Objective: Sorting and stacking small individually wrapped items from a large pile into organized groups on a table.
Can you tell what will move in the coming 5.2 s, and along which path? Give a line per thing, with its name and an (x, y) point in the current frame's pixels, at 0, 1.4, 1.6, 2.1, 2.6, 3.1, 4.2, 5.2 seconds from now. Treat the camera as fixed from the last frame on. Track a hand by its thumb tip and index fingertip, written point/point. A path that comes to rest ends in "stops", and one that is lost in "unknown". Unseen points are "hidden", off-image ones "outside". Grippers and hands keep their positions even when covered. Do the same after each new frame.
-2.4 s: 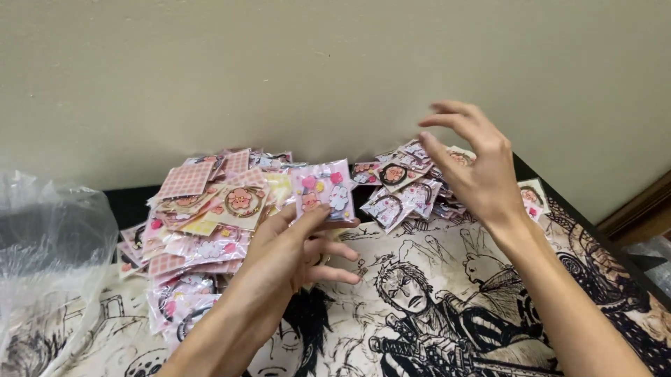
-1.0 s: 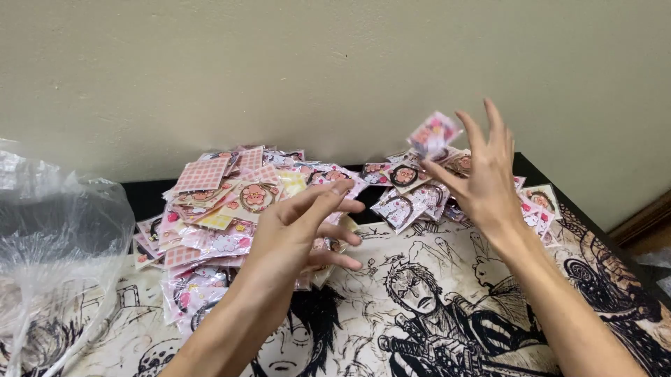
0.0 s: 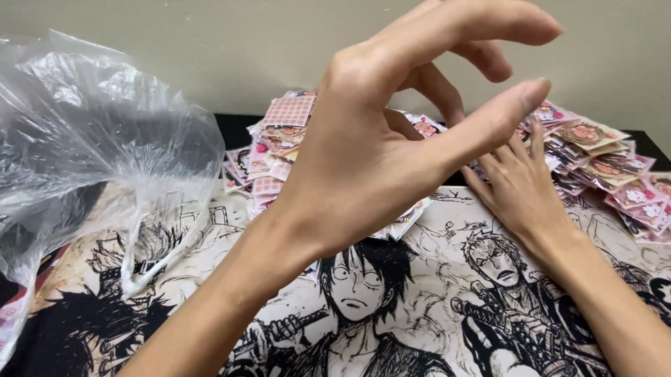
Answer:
stack of hair-tie packets: hidden hidden hidden hidden hidden (378, 119) (330, 104) (368, 154)
pink packet with black hair tie: hidden hidden hidden hidden hidden (309, 256) (301, 258) (371, 159)
left hand: (525, 91)/(541, 30) (408, 197)/(410, 156) (406, 199)/(406, 155) (409, 200)/(403, 159) (400, 186)/(402, 166) (377, 125)/(375, 110) (324, 78)/(337, 78) (349, 94)/(394, 95)
right hand: (459, 170)/(456, 120) (427, 179)/(426, 159) (422, 173)/(419, 163) (432, 167)/(434, 183) (430, 162)/(424, 164) (428, 167)/(421, 177) (347, 278)/(307, 269) (385, 196)/(385, 151)

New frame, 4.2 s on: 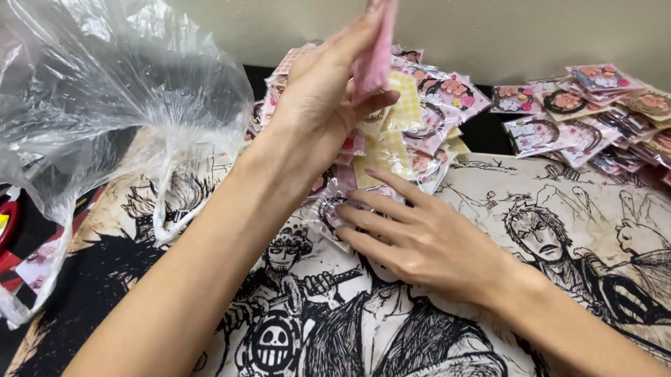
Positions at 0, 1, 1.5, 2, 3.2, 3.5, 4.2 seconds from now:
stack of hair-tie packets: (375, 50) (418, 106) (453, 138) (443, 120) (409, 94) stops
pink packet with black hair tie: (333, 217) (431, 107) hidden hidden hidden hidden hidden
left hand: (377, 14)/(382, 23) (418, 24)/(448, 43) (494, 68)/(509, 95) (488, 78)/(484, 85) (441, 44)/(440, 56) stops
right hand: (376, 241)/(337, 229) (432, 154)/(439, 103) (431, 176)/(459, 65) (433, 169)/(468, 49) outside/(278, 363) outside/(267, 371) outside/(304, 364)

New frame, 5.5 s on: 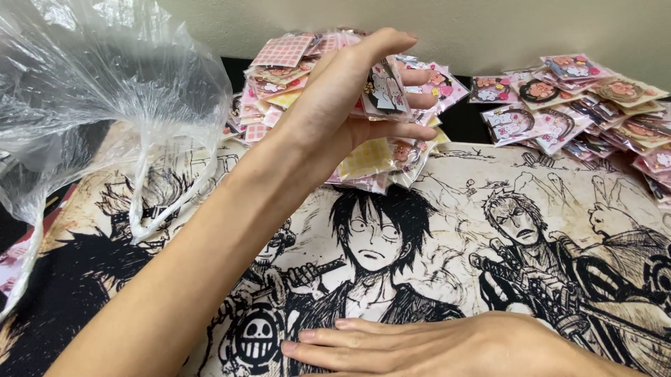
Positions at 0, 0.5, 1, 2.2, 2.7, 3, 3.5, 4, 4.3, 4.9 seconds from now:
stack of hair-tie packets: (384, 89) (385, 91) (386, 92) (344, 72) (344, 54) (362, 62) (361, 74) (364, 87) (355, 84) (356, 70)
yellow gingham hair-tie packet: (366, 159) (366, 159) (366, 159) (366, 159) (367, 34) (367, 61) (372, 72) hidden hidden hidden
pink bunny hair-tie packet: hidden hidden hidden (403, 115) (403, 115) (403, 115) (467, 105) (382, 77) (368, 76) hidden
yellow flower hair-tie packet: hidden hidden hidden hidden hidden hidden (403, 167) (403, 167) (403, 167) (464, 123)
left hand: (412, 38)/(416, 51) (414, 41)/(418, 50) (414, 41)/(416, 51) (370, 110)/(373, 112) (357, 92)/(371, 99) (373, 110)/(410, 40) (429, 85)/(427, 67) (391, 94)/(385, 80) (375, 105)/(387, 54) (399, 87)/(402, 64)
right hand: outside/(294, 364) outside/(297, 366) outside/(295, 361) (408, 192)/(398, 174) (436, 159)/(427, 128) (426, 162)/(414, 134) (523, 116)/(527, 87) (422, 188)/(414, 150) (414, 205)/(408, 158) (497, 132)/(494, 119)

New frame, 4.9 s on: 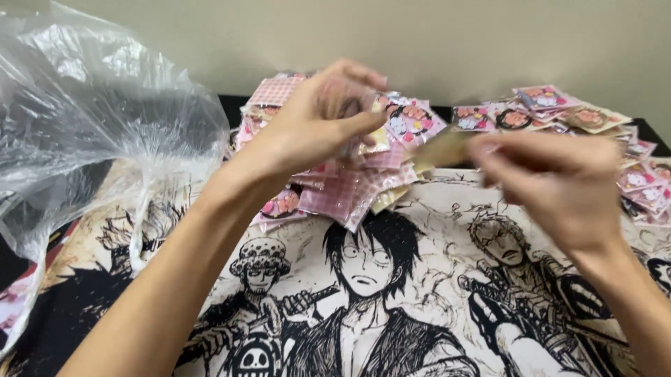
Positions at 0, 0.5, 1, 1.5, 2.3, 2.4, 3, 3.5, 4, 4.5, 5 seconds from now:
stack of hair-tie packets: (344, 105) (395, 157) (367, 146) (339, 126) (361, 119) (376, 154) (345, 115) (404, 165) (419, 182) (388, 140) (310, 81)
yellow flower hair-tie packet: (442, 150) (405, 169) (373, 146) (344, 127) hidden hidden hidden hidden hidden hidden hidden
pink bunny hair-tie packet: hidden hidden hidden hidden (414, 187) (409, 193) (352, 107) hidden hidden hidden hidden
pink gingham hair-tie packet: (330, 196) (330, 196) (330, 196) (330, 196) (330, 196) (330, 196) (334, 217) (433, 160) (430, 181) hidden hidden
left hand: (383, 119)/(385, 98) (427, 123)/(429, 105) (384, 141)/(401, 140) (364, 102)/(383, 80) (409, 145)/(402, 143) (416, 169)/(405, 169) (343, 84)/(376, 80) (459, 172)/(425, 200) (456, 165)/(460, 174) (420, 108)/(418, 126) (344, 31)/(347, 45)
right hand: (475, 156)/(471, 145) (435, 184)/(443, 137) (386, 209)/(435, 131) (373, 239)/(364, 202) (463, 163)/(444, 175) (458, 164)/(439, 170) (373, 255)/(350, 236) (494, 132)/(460, 119) (408, 250)/(434, 106) (450, 177)/(466, 89) (435, 189)/(419, 156)

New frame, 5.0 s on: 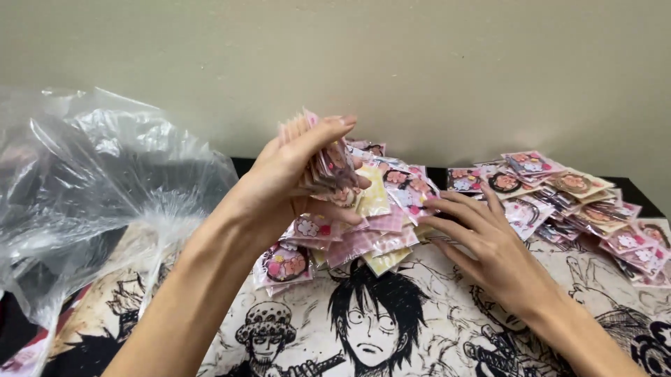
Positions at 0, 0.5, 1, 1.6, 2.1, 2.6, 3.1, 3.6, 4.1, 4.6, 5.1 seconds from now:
stack of hair-tie packets: (320, 157) (305, 139) (332, 151) (344, 164) (344, 151) (322, 145) (302, 149) (322, 163) (309, 154) (284, 134) (292, 124)
pink flower hair-tie packet: (413, 193) (413, 193) (413, 193) (432, 203) (388, 168) (334, 166) (311, 149) (334, 169) hidden hidden hidden
yellow flower hair-tie packet: (339, 197) (339, 197) (339, 197) (339, 197) (339, 197) (339, 197) (339, 197) (339, 197) (339, 197) (339, 197) (360, 214)
left hand: (351, 122)/(352, 125) (351, 133)/(335, 101) (385, 161)/(355, 114) (397, 171)/(367, 128) (401, 168)/(353, 106) (334, 129)/(330, 98) (289, 110)/(311, 104) (315, 123)/(335, 119) (292, 112)/(315, 112) (277, 88)/(298, 95) (345, 120)/(313, 137)
right hand: (436, 247)/(419, 216) (415, 192)/(420, 152) (440, 190)/(431, 175) (451, 191)/(451, 194) (400, 161)/(381, 150) (376, 184)/(364, 189) (345, 258)/(334, 228) outside unknown

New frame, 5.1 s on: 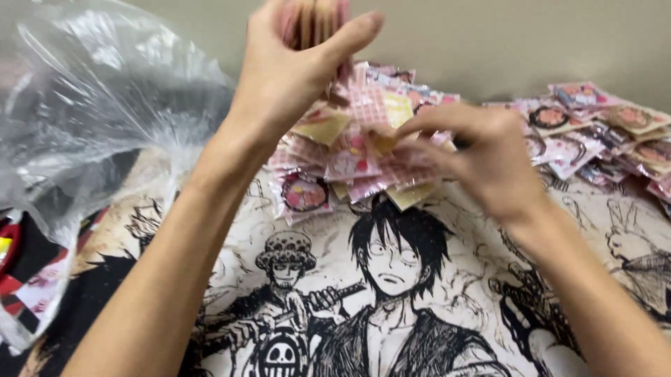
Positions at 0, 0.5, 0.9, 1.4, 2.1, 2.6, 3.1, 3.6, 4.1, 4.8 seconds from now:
stack of hair-tie packets: (312, 23) (412, 89) (398, 121) (325, 63) (308, 76) (338, 73) (280, 49) (284, 43) (339, 49) (325, 61)
yellow flower hair-tie packet: (386, 141) (421, 85) hidden hidden hidden hidden hidden hidden hidden hidden
pink cartoon hair-tie packet: (351, 159) (351, 159) (351, 159) (351, 159) (357, 156) (376, 52) hidden hidden hidden hidden
yellow flower hair-tie packet: (321, 127) (321, 127) (321, 127) (321, 127) hidden hidden (316, 136) (403, 79) (376, 14) hidden
left hand: (377, 17)/(337, 42) (472, 120)/(447, 87) (434, 81)/(433, 106) (351, 20)/(338, 26) (347, 43)/(346, 64) (337, 19)/(385, 45) outside (337, 56)/outside (367, 55)/outside (357, 40)/(335, 1)
right hand: (399, 148)/(391, 137) (475, 65)/(464, 79) (381, 165)/(425, 42) (375, 185)/(370, 154) (391, 180)/(372, 163) (414, 99)/(403, 54) (336, 184)/(334, 136) (444, 101)/(439, 88) (406, 111)/(389, 126) (467, 77)/(463, 67)

